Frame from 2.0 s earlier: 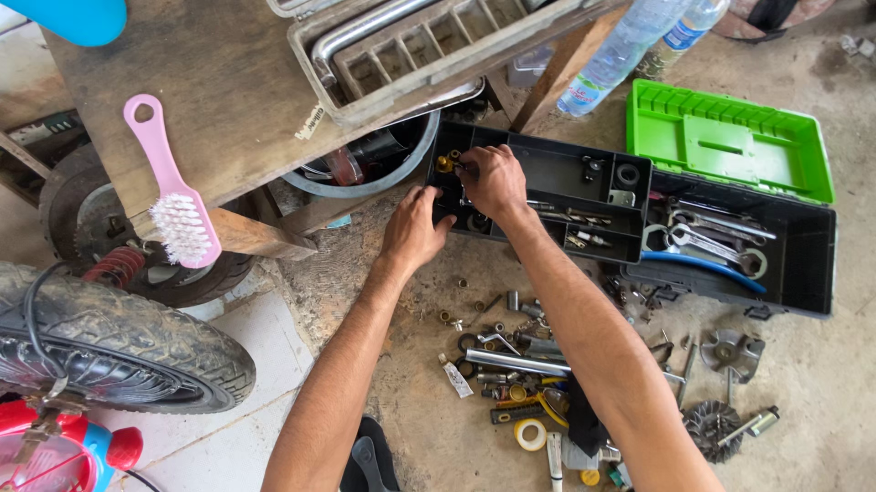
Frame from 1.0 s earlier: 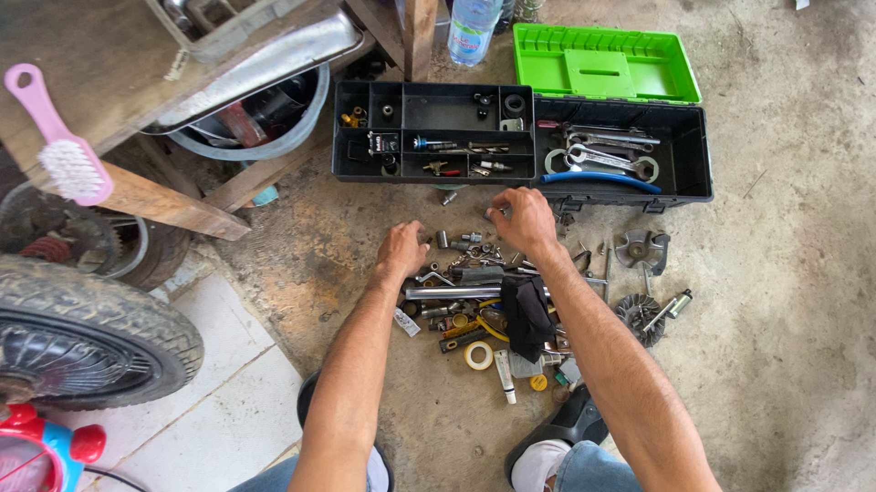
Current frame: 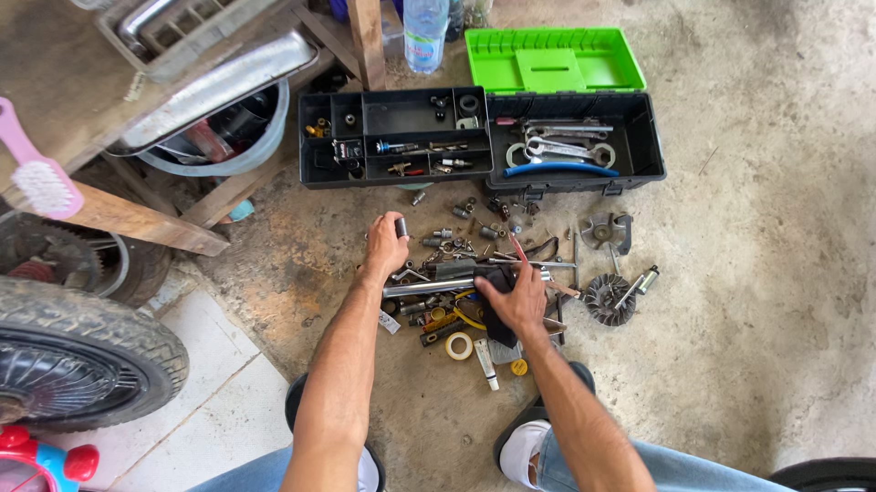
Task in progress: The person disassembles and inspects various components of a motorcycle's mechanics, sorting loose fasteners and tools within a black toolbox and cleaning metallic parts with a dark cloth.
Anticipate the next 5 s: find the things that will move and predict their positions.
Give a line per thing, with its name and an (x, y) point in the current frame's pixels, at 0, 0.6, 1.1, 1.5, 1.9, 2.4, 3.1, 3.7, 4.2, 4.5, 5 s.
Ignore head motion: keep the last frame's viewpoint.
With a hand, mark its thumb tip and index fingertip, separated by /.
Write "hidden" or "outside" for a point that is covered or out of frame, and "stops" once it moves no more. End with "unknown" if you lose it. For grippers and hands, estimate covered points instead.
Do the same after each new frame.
short steel socket: (401, 227) (420, 219) (515, 369) outside outside (507, 424) outside (455, 443) (530, 456) (520, 438) (506, 413)
black cloth: (497, 303) (525, 242) (542, 370) (593, 373) (594, 359) (693, 372) (582, 370) (556, 334) (567, 452) (570, 390) (595, 277)
left hand: (407, 239)/(400, 218) (422, 188)/(424, 168) (494, 237)/(491, 214) (526, 289)/(526, 258) (522, 294)/(534, 264) (473, 239)/(480, 195) (504, 275)/(498, 231) (451, 233)/(451, 186) (476, 243)/(489, 239) (493, 282)/(504, 265) (481, 256)/(481, 216)
right hand: (481, 283)/(519, 266) (518, 212)/(524, 187) (516, 231)/(526, 207) (559, 227)/(548, 199) (572, 228)/(550, 215) (637, 214)/(609, 197) (528, 252)/(525, 232) (513, 258)/(511, 228) (501, 315)/(539, 270) (515, 285)/(556, 243) (613, 186)/(572, 191)

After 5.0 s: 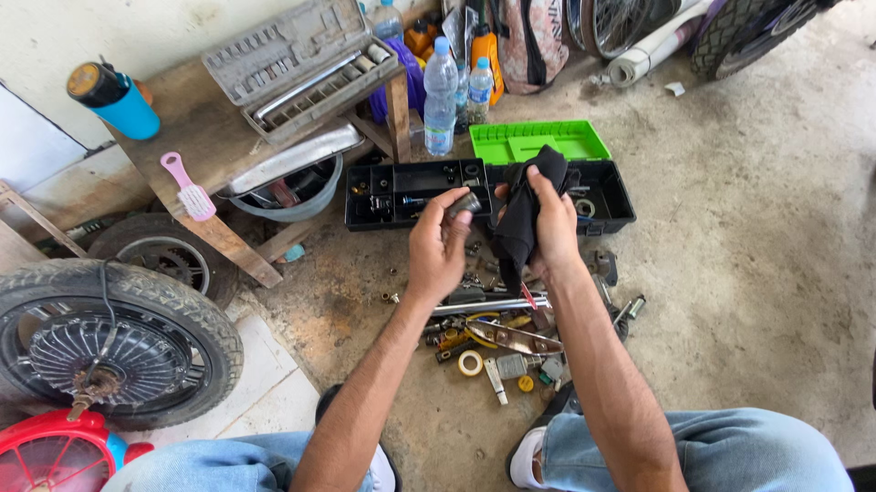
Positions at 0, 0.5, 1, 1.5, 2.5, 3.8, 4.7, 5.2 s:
short steel socket: (464, 206) (438, 226) (435, 230) (434, 218) (438, 171) (446, 174) (445, 199) (437, 210)
black cloth: (527, 208) (508, 274) (514, 338) stops
red-pink toothbrush: (528, 297) (521, 284) (518, 279) (505, 276) (477, 188) (472, 185) (509, 249) (521, 279)
left hand: (467, 217)/(466, 196) (446, 229)/(441, 218) (441, 238)/(435, 222) (441, 224)/(435, 210) (442, 182)/(429, 161) (448, 186)/(438, 163) (447, 205)/(440, 193) (440, 216)/(434, 206)
right hand: (537, 170)/(518, 179) (500, 241)/(514, 251) (521, 293)/(520, 286) (519, 274)/(518, 277) (489, 201)/(487, 202) (488, 198)/(489, 188) (519, 269)/(522, 265) (513, 298)/(530, 290)

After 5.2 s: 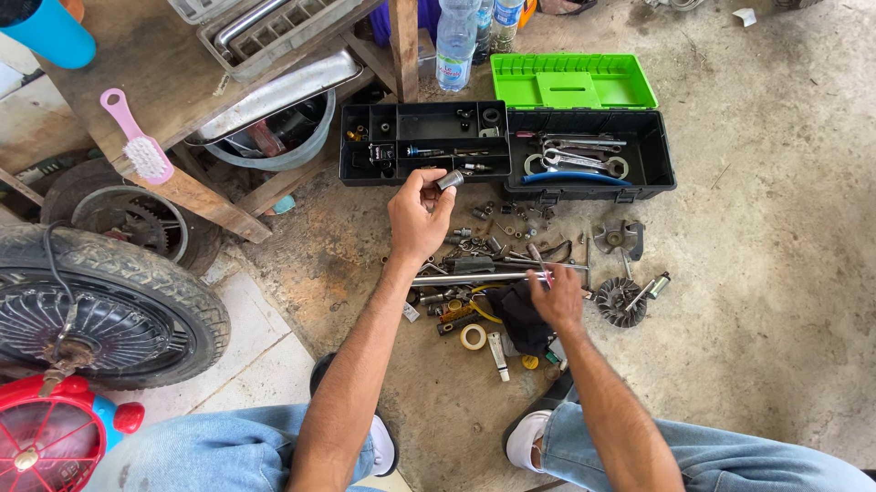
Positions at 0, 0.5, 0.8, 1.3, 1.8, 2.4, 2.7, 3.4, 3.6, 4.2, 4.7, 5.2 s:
short steel socket: (449, 180) (442, 176) (458, 179) (508, 238) (510, 235) (493, 214) (460, 206) (448, 194) (443, 188) (384, 102) (366, 69) (353, 43)
black cloth: (521, 317) (526, 304) (537, 210) (542, 242) (551, 255) (538, 225) (522, 292) (507, 297) stops
red-pink toothbrush: (542, 268) (548, 306) stops
left hand: (452, 188)/(445, 175) (445, 182)/(438, 166) (460, 183)/(457, 168) (522, 236)/(524, 209) (523, 233)/(515, 213) (500, 218)/(487, 201) (472, 211)/(452, 206) (461, 217)/(445, 203) (456, 212)/(444, 170) (413, 130)/(389, 89) (372, 64)/(345, 33) (374, 66)/(354, 45)
right hand: (528, 274)/(547, 266) (518, 299)/(524, 277) (535, 205)/(540, 184) (548, 214)/(546, 185) (544, 219)/(547, 197) (537, 202)/(523, 206) (508, 272)/(532, 261) (461, 199)/(464, 184) (459, 194)/(460, 175) (414, 113)/(418, 90) (406, 79)/(410, 61) (422, 82)/(427, 67)

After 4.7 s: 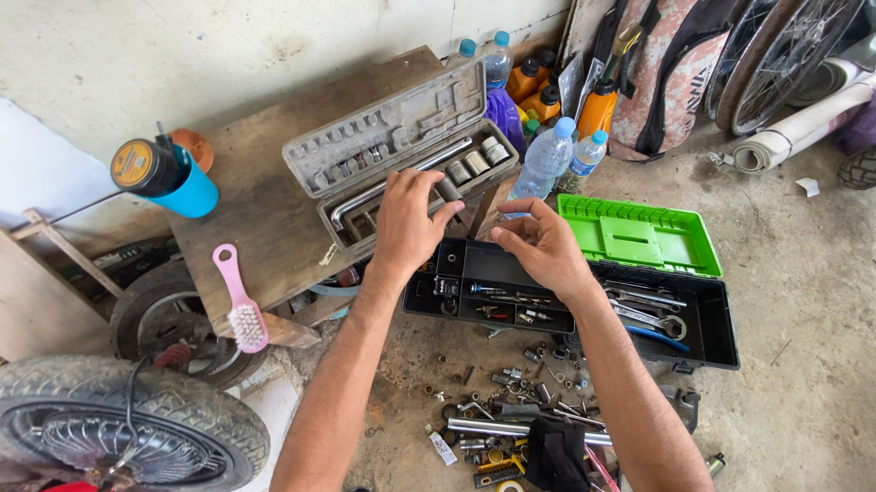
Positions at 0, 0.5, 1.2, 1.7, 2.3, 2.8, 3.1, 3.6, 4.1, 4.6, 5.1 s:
short steel socket: (462, 225) (444, 184) (443, 170) stops
long dark steel chisel: hidden hidden hidden hidden hidden hidden (507, 383) (507, 383) (510, 373) (515, 368) (520, 360)
left hand: (461, 209)/(439, 177) (457, 199)/(438, 175) (481, 225)/(470, 215) (504, 268)/(493, 257) (525, 331)/(514, 322) (485, 369)/(477, 362) (472, 373)/(470, 361) (468, 386)/(473, 373) (490, 370)/(487, 365) (487, 337)/(477, 340) (467, 340)/(467, 348)
right hand: (496, 232)/(500, 210) (508, 231)/(512, 212) (542, 263)/(543, 247) (577, 293)/(577, 276) (600, 353)/(602, 342) (543, 380)/(554, 369) (540, 380)/(547, 367) (533, 374)/(540, 366) (530, 374)/(537, 366) (572, 358)/(579, 355) (580, 362)/(573, 361)

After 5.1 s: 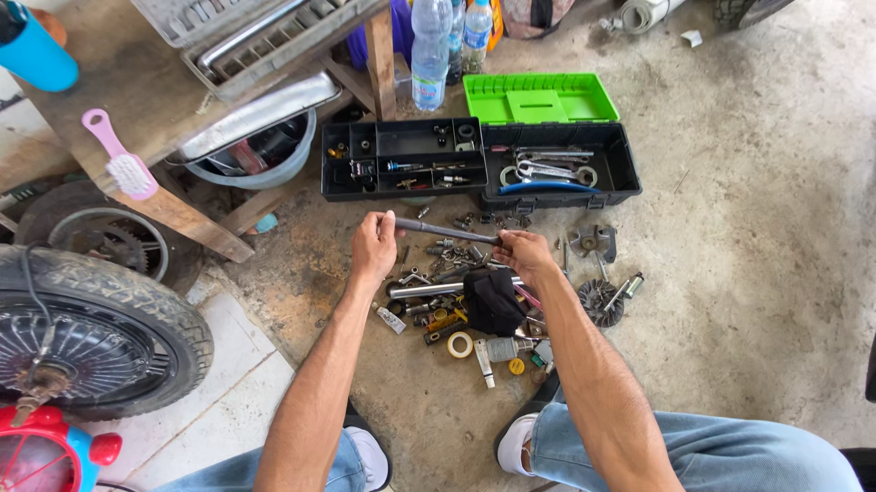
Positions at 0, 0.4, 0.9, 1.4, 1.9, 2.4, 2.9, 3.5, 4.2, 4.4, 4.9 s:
black cloth: (493, 301) (493, 301) (489, 305) (497, 286) (439, 197) (526, 181) (569, 179) (494, 204) (432, 231) (452, 231) (524, 200)
long dark steel chisel: (445, 231) (458, 244) (440, 215) (424, 187) (438, 180) (508, 212) (522, 208) (486, 198) (452, 198) (467, 213) (474, 224)
left hand: (389, 216)/(393, 226) (428, 255)/(424, 281) (423, 234)/(421, 267) (422, 222)/(431, 229) (411, 203)/(419, 211) (496, 258)/(471, 248) (498, 237)/(479, 230) (454, 231)/(454, 254) (426, 245)/(396, 205) (449, 256)/(411, 211) (443, 258)/(430, 227)
right hand: (503, 230)/(500, 234) (512, 191)/(512, 189) (480, 290)/(510, 265) (502, 277)/(521, 263) (447, 189)/(459, 167) (522, 153)/(528, 147) (568, 146)/(575, 140) (484, 200)/(501, 174) (448, 258)/(428, 218) (455, 250)/(441, 206) (526, 207)/(515, 165)

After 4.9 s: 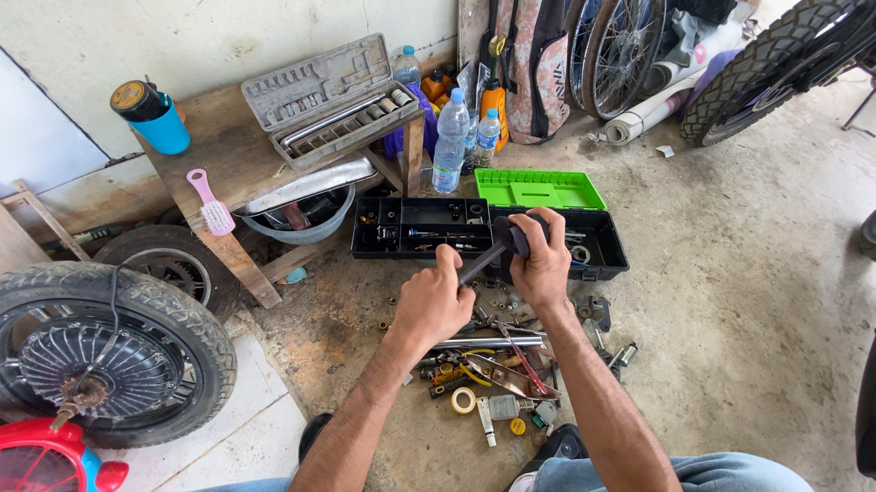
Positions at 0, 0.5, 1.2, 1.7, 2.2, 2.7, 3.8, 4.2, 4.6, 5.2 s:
black cloth: (526, 238) (504, 258) (521, 240) (473, 249) (458, 254) (564, 225) (446, 287) (459, 271) (444, 287) (465, 303)
long dark steel chisel: (487, 258) (499, 225) (499, 235) (458, 265) (468, 250) (488, 230) (371, 236) (366, 240) (394, 265) (396, 237)
left hand: (462, 287)/(452, 262) (473, 257)/(462, 265) (470, 278)/(460, 285) (442, 286)/(433, 260) (437, 273)/(426, 252) (464, 267)/(466, 262) (400, 230)/(401, 265) (387, 222)/(401, 251) (374, 248)/(392, 261) (398, 228)/(415, 249)
right hand: (527, 250)/(518, 216) (506, 226)/(495, 223) (520, 213)/(519, 214) (473, 255)/(475, 224) (476, 272)/(460, 232) (560, 210)/(564, 195) (438, 286)/(446, 266) (439, 274)/(455, 254) (438, 295)/(455, 273) (460, 270)/(447, 298)

